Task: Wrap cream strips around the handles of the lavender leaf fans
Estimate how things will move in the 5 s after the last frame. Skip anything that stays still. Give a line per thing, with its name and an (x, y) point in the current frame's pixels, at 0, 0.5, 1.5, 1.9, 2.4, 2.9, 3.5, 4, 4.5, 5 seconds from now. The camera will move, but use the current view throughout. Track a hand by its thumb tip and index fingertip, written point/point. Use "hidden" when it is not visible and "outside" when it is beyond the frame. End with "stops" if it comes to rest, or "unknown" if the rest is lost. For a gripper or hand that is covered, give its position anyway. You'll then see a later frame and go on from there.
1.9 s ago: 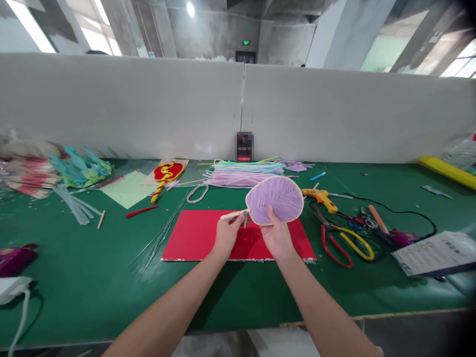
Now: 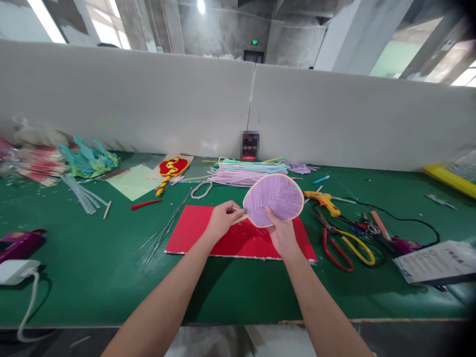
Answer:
left hand: (245, 211)/(241, 214) (252, 212)/(252, 218) (249, 211)/(254, 216) (243, 212)/(247, 215) (247, 213)/(248, 218) (244, 208)/(246, 219) (246, 213)/(245, 216) (253, 218)/(254, 215) (251, 218)/(252, 224) (251, 224)/(251, 222)

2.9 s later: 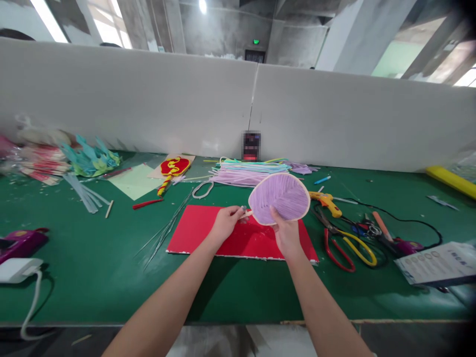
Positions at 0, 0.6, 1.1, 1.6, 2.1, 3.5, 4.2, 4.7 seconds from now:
left hand: (245, 208)/(247, 219) (247, 213)/(245, 216) (254, 218)/(255, 215) (252, 218)/(253, 224) (252, 224)/(252, 222) (253, 218)/(254, 216) (250, 215)/(248, 219) (249, 212)/(246, 216)
right hand: (271, 209)/(281, 195) (271, 210)/(277, 197) (276, 207)/(281, 197) (276, 207)/(282, 196) (275, 209)/(280, 197) (275, 208)/(280, 198) (275, 209)/(281, 196) (276, 206)/(268, 202)

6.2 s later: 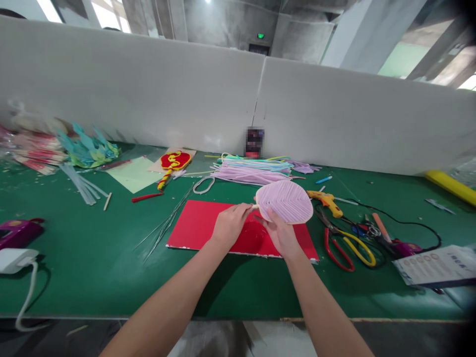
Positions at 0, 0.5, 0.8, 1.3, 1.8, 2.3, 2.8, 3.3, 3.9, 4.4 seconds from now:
lavender leaf fan with cream handle: (283, 202) (285, 200) (285, 199) (283, 200) (280, 201) (279, 201) (278, 202) (278, 200) (277, 197) (268, 193)
left hand: (251, 210)/(252, 209) (251, 212)/(254, 212) (251, 213)/(254, 217) (257, 218)/(255, 225) (260, 224)/(257, 234) (262, 225)/(259, 233) (262, 228)/(259, 234) (263, 216)/(260, 227) (258, 211)/(254, 223) (255, 205)/(253, 212)
right hand: (270, 209)/(269, 195) (270, 209)/(274, 195) (269, 210)/(273, 195) (271, 213)/(274, 198) (272, 215)/(273, 202) (271, 214)/(272, 201) (271, 215)/(272, 201) (266, 214)/(268, 198) (262, 219)/(263, 202) (263, 215)/(261, 207)

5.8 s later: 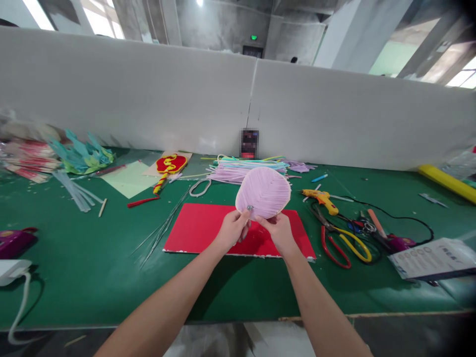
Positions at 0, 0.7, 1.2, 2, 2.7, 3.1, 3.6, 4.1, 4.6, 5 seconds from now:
lavender leaf fan with cream handle: (263, 194) (264, 196) (260, 208) (261, 208) (260, 208) (250, 199) (238, 194) (233, 192) (233, 192) (237, 191)
left hand: (249, 208)/(248, 225) (250, 209)/(247, 227) (250, 208)/(249, 208) (255, 217)/(253, 212) (254, 218)/(253, 213) (247, 208)/(244, 201) (234, 200)/(233, 196) (234, 198)/(230, 193) (236, 199)/(230, 193) (238, 201)/(235, 193)
right hand: (256, 217)/(256, 210) (263, 212)/(260, 205) (260, 217)/(261, 200) (263, 213)/(263, 202) (265, 211)/(264, 202) (262, 211)/(258, 203) (241, 229)/(239, 230) (243, 226)/(245, 232) stops

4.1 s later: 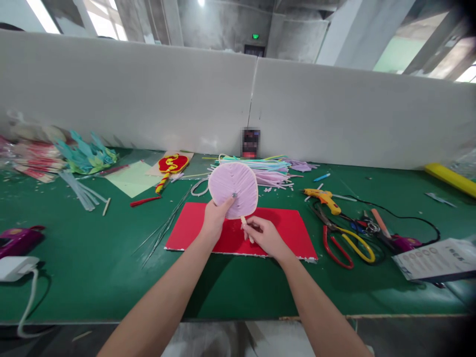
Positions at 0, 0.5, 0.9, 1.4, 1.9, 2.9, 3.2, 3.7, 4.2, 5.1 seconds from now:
lavender leaf fan with cream handle: (234, 191) (234, 192) (237, 191) (233, 192) (233, 192) (234, 191) (262, 176) (234, 189) (232, 193) (231, 193)
left hand: (235, 197)/(231, 192) (237, 199)/(231, 193) (239, 200)/(236, 193) (237, 199)/(232, 193) (237, 200)/(232, 193) (230, 194)/(234, 191) (225, 190)/(229, 183) (237, 198)/(235, 190) stops
right hand: (244, 226)/(245, 231) (245, 226)/(247, 233) (246, 224)/(247, 233) (247, 222)/(249, 235) (246, 223)/(249, 235) (250, 222)/(243, 230) (264, 210)/(259, 211) (256, 214)/(252, 220) (247, 222)/(245, 229) (247, 223)/(246, 231)

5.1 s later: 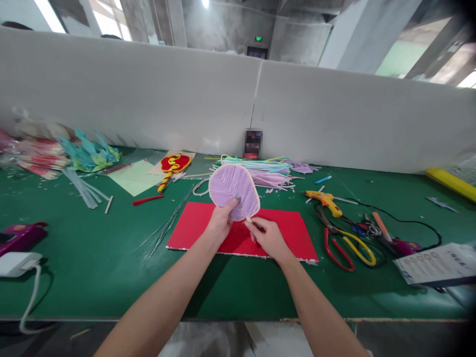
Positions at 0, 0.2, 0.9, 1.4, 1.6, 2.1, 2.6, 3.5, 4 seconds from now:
lavender leaf fan with cream handle: (234, 193) (234, 194) (234, 194) (238, 190) (248, 185) (249, 188) (249, 188) (253, 191) (247, 185)
left hand: (239, 200)/(237, 193) (238, 199)/(236, 192) (236, 198)/(233, 192) (240, 198)/(240, 193) (244, 204)/(245, 201) (246, 206)/(245, 202) (246, 205)/(245, 201) (255, 214)/(251, 225) (251, 209)/(250, 220)
right hand: (249, 224)/(247, 231) (248, 224)/(248, 233) (246, 226)/(248, 237) (250, 221)/(247, 228) (253, 217)/(249, 223) (261, 212)/(259, 217) (259, 212)/(257, 212) (262, 211)/(259, 204) (254, 219)/(253, 207)

